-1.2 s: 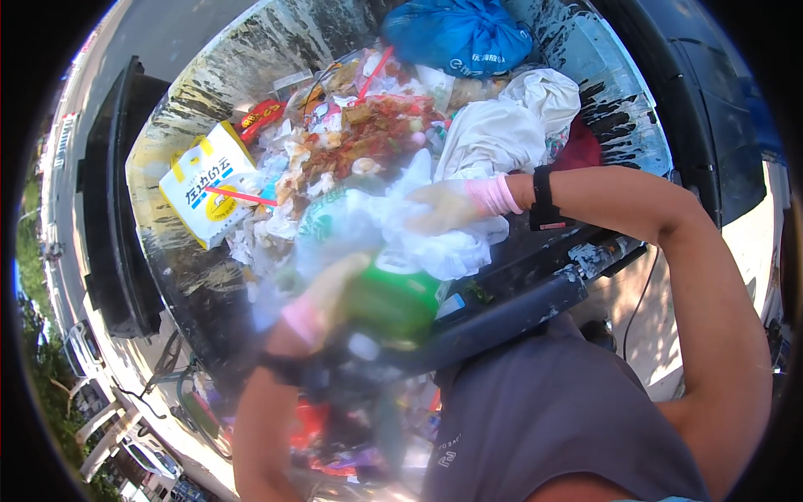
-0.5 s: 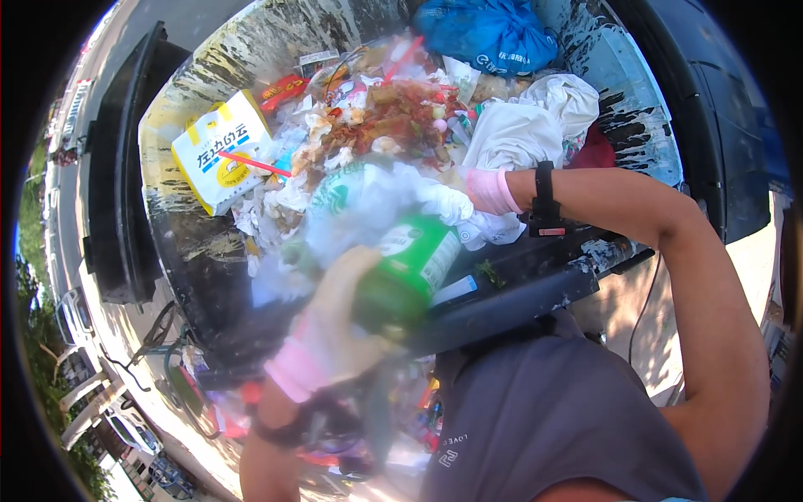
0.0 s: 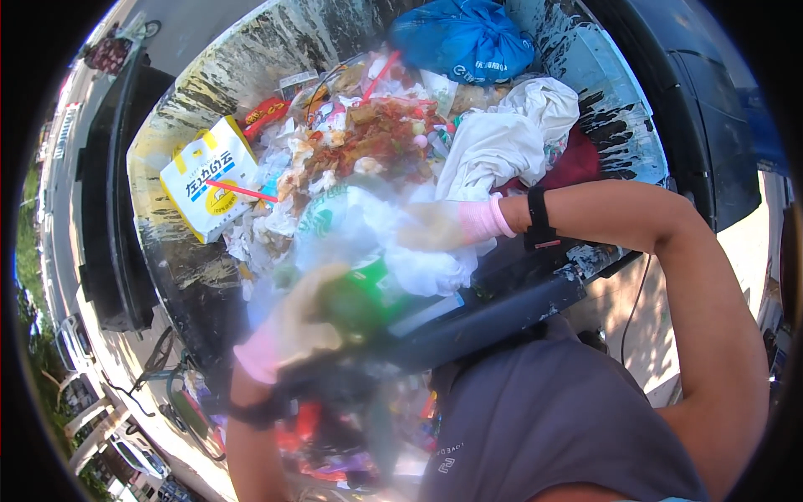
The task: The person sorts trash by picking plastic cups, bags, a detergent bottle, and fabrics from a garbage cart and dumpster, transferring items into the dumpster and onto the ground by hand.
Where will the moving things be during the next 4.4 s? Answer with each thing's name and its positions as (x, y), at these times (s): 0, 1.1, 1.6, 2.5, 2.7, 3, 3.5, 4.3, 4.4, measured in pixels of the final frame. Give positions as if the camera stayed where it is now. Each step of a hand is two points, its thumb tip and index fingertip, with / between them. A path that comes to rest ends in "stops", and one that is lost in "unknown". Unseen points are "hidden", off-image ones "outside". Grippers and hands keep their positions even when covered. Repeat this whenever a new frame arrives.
green detergent bottle: (364, 296) (369, 269) (365, 266) (359, 272) (364, 272) (354, 277) (337, 288) (348, 302) (360, 293)
white cloth: (489, 163) (493, 139) (656, 46) (628, 64) (593, 53) stops
dark red cloth: (572, 161) (572, 161) (572, 161) (572, 161) (572, 161) (533, 146) (555, 98) (649, 49) (649, 49)
left hand: (339, 348)/(351, 275) (361, 302)/(344, 260) (362, 306)/(343, 267) (352, 305)/(339, 269) (357, 304)/(343, 263) (340, 316)/(329, 267) (331, 332)/(308, 271) (341, 344)/(320, 283) (346, 342)/(329, 281)
right hand: (395, 246)/(392, 225) (502, 151)/(507, 135) unknown

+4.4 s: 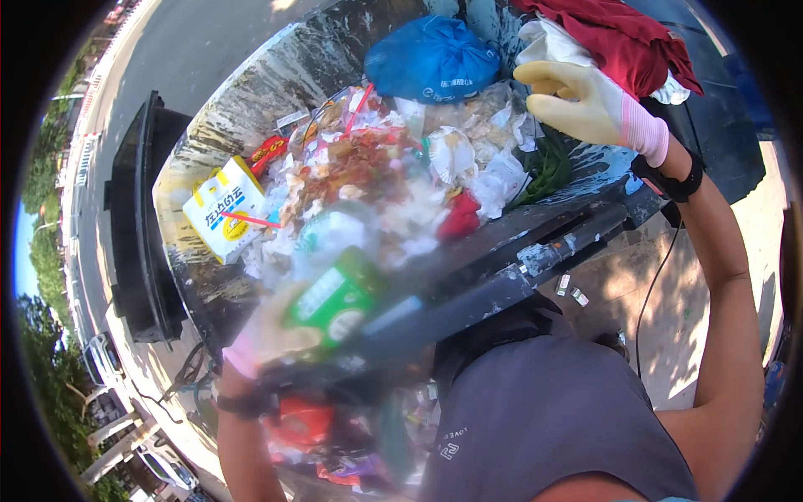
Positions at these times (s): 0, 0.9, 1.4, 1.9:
green detergent bottle: (333, 304) (353, 265) (603, 333) (594, 432)
left hand: (317, 341)/(311, 296) (271, 255)/(283, 211) (474, 216)/(470, 162) (484, 207)/(478, 141)
right hand: (536, 104)/(523, 74) (433, 311)/(432, 222) (603, 356)/(598, 346) (589, 443)/(572, 435)

